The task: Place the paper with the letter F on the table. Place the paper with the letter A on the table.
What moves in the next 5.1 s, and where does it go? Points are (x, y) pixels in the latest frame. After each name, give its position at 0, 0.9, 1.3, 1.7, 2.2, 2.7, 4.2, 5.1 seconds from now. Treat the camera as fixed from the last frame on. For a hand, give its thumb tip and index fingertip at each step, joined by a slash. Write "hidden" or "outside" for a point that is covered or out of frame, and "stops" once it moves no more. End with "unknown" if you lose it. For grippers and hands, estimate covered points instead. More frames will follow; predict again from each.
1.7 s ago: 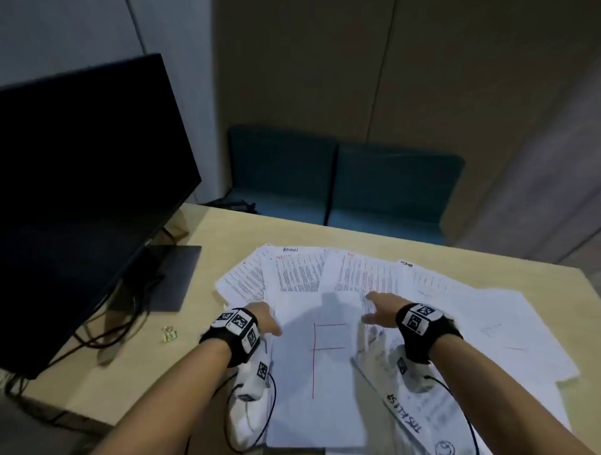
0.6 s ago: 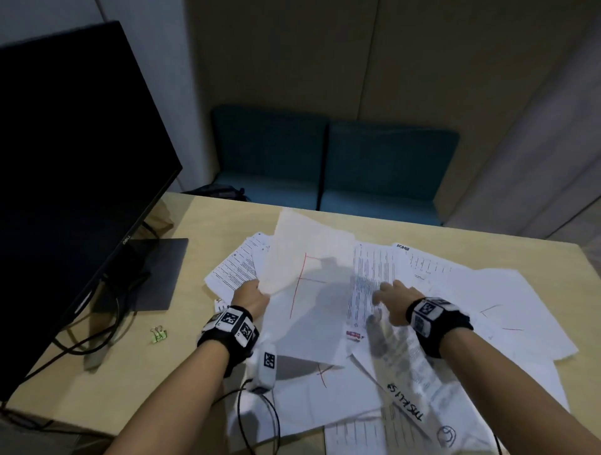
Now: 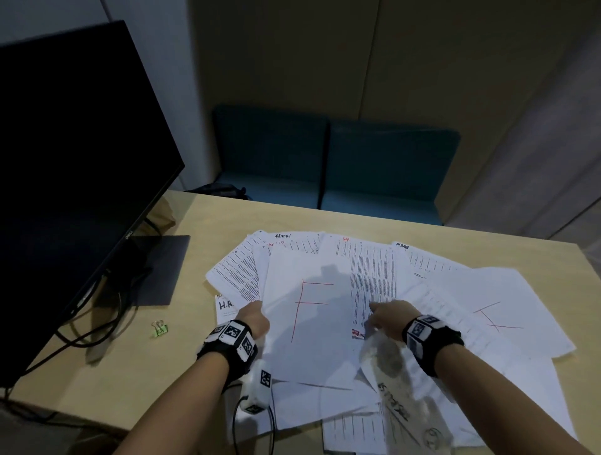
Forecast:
paper with red letter F: (307, 314) (276, 319) (308, 368) (300, 376) (298, 379) hidden hidden hidden
printed sheet marked TASKLIST: (427, 366) (328, 303) (304, 296) (291, 300) (287, 306) hidden hidden hidden
printed sheet with red logo: (368, 286) (368, 286) (368, 286) (354, 283) (355, 227) (274, 319) (255, 320) hidden
printed sheet with red heading: (278, 248) (278, 248) (278, 248) (278, 248) (278, 248) (278, 248) (311, 236) (266, 309)
paper with angular red letter: (319, 402) (319, 402) (319, 402) (319, 402) (319, 402) hidden hidden (275, 405)
left hand: (259, 323)/(267, 315) (282, 312)/(264, 307) (261, 323)/(259, 308) (249, 326)/(250, 313) (245, 331)/(248, 321) (267, 315)/(255, 319) (219, 339)/(220, 341) (250, 318)/(234, 324)
right hand: (386, 323)/(374, 324) (371, 325)/(382, 308) (375, 309)/(395, 297) (383, 312)/(393, 305) (404, 260)/(403, 254) (333, 322)/(333, 319) (388, 251)/(388, 244) (324, 324)/(331, 319)

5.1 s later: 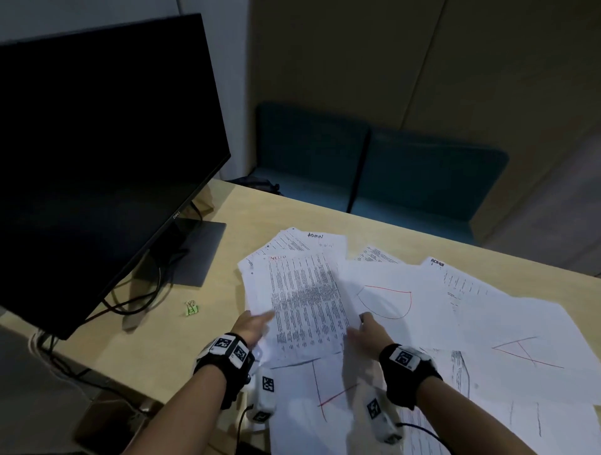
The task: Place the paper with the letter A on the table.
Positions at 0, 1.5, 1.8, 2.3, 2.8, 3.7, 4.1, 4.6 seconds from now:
printed sheet with red heading: (305, 305) (342, 233) (333, 249) (377, 294) (355, 334) hidden hidden hidden
printed sheet with text table: (268, 250) (268, 250) (268, 250) (303, 275) (309, 237) (350, 318) (342, 325) (344, 329)
form marked H.R.: (255, 301) (255, 301) (255, 301) (255, 301) (255, 301) (255, 301) (270, 323) (291, 254)
left hand: (280, 311)/(261, 315) (308, 248)/(283, 227) (290, 260)/(282, 245) (288, 317)/(285, 320) (278, 263)/(278, 253) (291, 340)/(291, 340) (264, 341)/(240, 329) (259, 235)/(265, 231)
right hand: (351, 329)/(358, 325) (376, 247)/(392, 224) (369, 260)/(371, 247) (421, 286)/(418, 285) (404, 321)/(404, 320) (368, 326)/(384, 319) (382, 332)/(387, 322) (374, 331)/(390, 321)

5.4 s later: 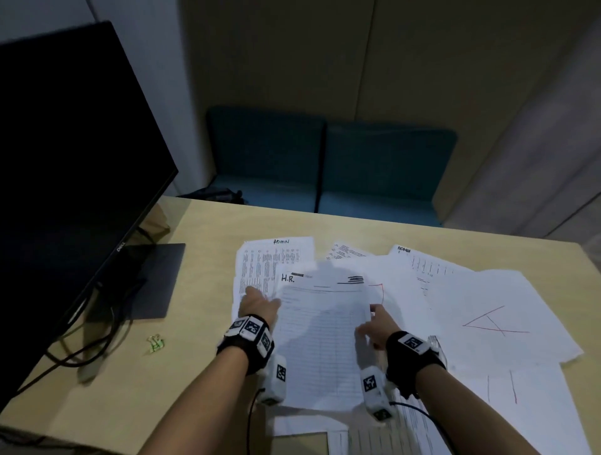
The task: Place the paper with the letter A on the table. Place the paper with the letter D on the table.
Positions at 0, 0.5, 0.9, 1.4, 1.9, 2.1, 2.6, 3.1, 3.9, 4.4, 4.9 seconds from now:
printed sheet with handwritten ADMIN: (268, 265) (271, 250) (253, 219) (319, 351) (312, 336) (319, 325) (263, 317) (249, 334) (247, 376) hidden hidden
paper with red letter D: (390, 289) (390, 289) (390, 289) (390, 289) (390, 289) (390, 289) (359, 298) (355, 298) (317, 249) (272, 351) (271, 352)
paper with red letter G: (305, 422) (305, 422) (305, 422) (305, 422) (305, 422) (305, 422) (305, 422) (305, 422) (305, 422) (305, 422) (330, 351)
left hand: (278, 303)/(260, 297) (246, 300)/(245, 303) (215, 235)/(210, 238) (268, 347)/(267, 342) (275, 319)/(269, 301) (272, 291)/(270, 277) (226, 291)/(218, 275) (213, 310)/(209, 294) (231, 341)/(227, 340) (240, 362)/(233, 357) (225, 366)/(227, 359)
right hand: (359, 333)/(365, 316) (363, 337)/(366, 314) (359, 329)/(365, 315) (348, 321)/(356, 321) (346, 309)/(338, 292) (348, 290)/(336, 276) (364, 314)/(371, 314) (388, 337)/(395, 326) (360, 215)/(359, 219) (301, 304)/(312, 303) (353, 327)/(357, 330)

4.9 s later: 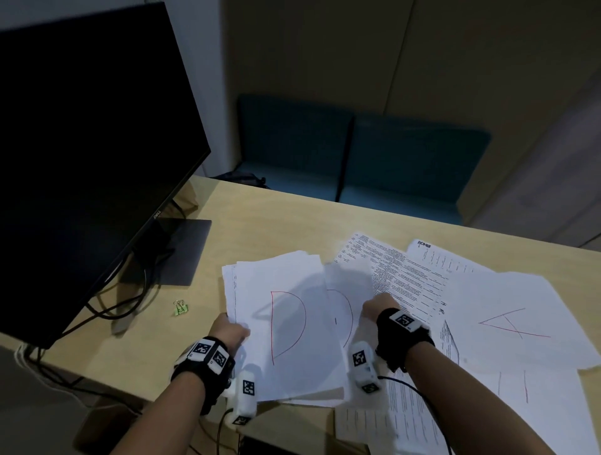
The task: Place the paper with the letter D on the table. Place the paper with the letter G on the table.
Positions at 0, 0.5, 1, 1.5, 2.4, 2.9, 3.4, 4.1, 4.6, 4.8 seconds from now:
paper with red letter G: (349, 319) (339, 197) (299, 304) (252, 289) stops
densely printed sheet marked H.R.: (399, 277) (399, 277) (399, 277) (392, 279) (362, 269) (358, 268) (377, 261) (375, 327) (363, 338) (370, 307)
printed sheet with text columns: (393, 399) (393, 399) (393, 399) (393, 399) (393, 399) (393, 399) (393, 399) (381, 397) hidden hidden
printed sheet marked IT in red: hidden hidden hidden hidden hidden hidden hidden (360, 260) (360, 260) (358, 274)
left hand: (242, 335)/(244, 330) (243, 331)/(246, 325) (253, 307)/(248, 317) (248, 311)/(228, 292) (309, 341)/(329, 294) (328, 278)/(323, 284) (354, 248)/(355, 246) (326, 305)/(314, 300) (329, 313)/(331, 302) (332, 281)/(336, 276)
right hand: (367, 312)/(370, 316) (387, 195)/(386, 193) (345, 289)/(346, 280) (358, 297)/(364, 277) (376, 306)/(416, 286) (398, 296)/(419, 280) (405, 269)/(429, 260) (418, 323)/(422, 322) (396, 323)/(393, 317) (397, 298)/(397, 294)

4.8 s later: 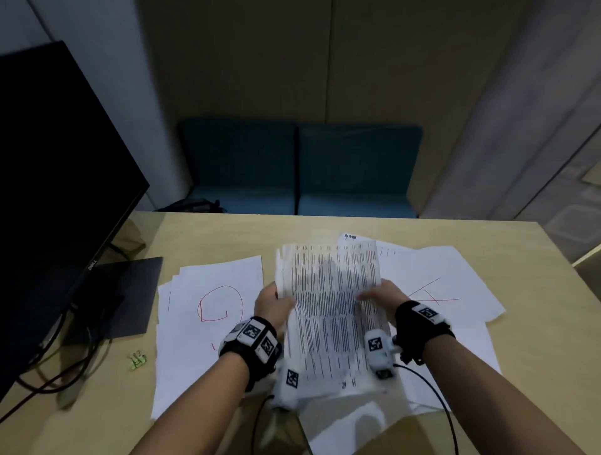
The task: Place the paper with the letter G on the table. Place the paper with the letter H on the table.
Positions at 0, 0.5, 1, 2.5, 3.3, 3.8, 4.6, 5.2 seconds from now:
densely printed sheet marked H.R.: (332, 317) (374, 305) (344, 317) (297, 329) (265, 297) (258, 298) (263, 302) hidden
printed sheet marked IT in red: (316, 286) (318, 317) (314, 273) hidden hidden hidden hidden hidden
paper with red letter A: (432, 291) (432, 291) (432, 291) (387, 282) (318, 323) (314, 328) hidden hidden
paper with red letter H: (467, 349) (467, 349) (467, 349) (467, 349) (467, 349) (434, 332) (326, 329) (296, 336)
left hand: (292, 298)/(294, 292) (300, 313)/(294, 314) (324, 317)/(317, 307) (260, 328)/(253, 322) (262, 349)/(264, 343) (253, 342)/(248, 333) (251, 341)/(251, 331) (269, 333)/(249, 329)
right hand: (358, 302)/(358, 298) (409, 297)/(409, 299) (383, 316)/(384, 303) (354, 289)/(349, 289) (322, 353)/(308, 358) (377, 331)/(394, 329) (293, 311)/(299, 312) (340, 325)/(341, 320)

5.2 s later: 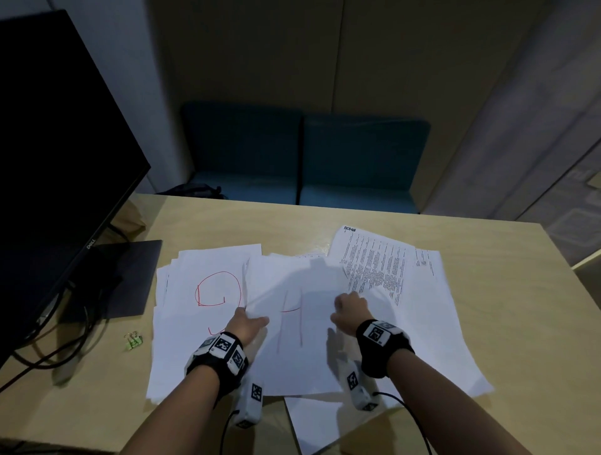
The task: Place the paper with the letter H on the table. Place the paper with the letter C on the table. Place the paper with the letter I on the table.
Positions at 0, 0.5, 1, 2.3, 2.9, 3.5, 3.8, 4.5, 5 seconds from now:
paper with red letter H: (294, 324) (270, 326) (269, 328) hidden hidden hidden hidden hidden hidden
paper with red letter C: (343, 408) (347, 378) (356, 375) (282, 317) (284, 318) (256, 378) hidden hidden hidden
printed sheet with bold black heading: (374, 267) (374, 267) (374, 267) (368, 283) (364, 265) (288, 311) (292, 323) (290, 320) (289, 325)
paper with red letter I: (432, 328) (432, 328) (432, 328) (432, 328) (432, 328) (432, 328) (407, 332) (376, 325) (335, 213)
left hand: (266, 320)/(246, 315) (237, 333)/(233, 327) (238, 335)/(231, 326) (246, 341)/(224, 325) (249, 321)/(227, 321) (237, 297)/(226, 315) (247, 337)/(226, 325) (247, 341)/(234, 330) (229, 294)/(236, 313)
right hand: (338, 315)/(338, 311) (347, 330)/(349, 291) (358, 306)/(354, 306) (360, 302)/(383, 296) (393, 284)/(392, 287) (332, 315)/(330, 317) (370, 310)/(377, 314) (411, 312)/(416, 318) (388, 221)/(392, 211)

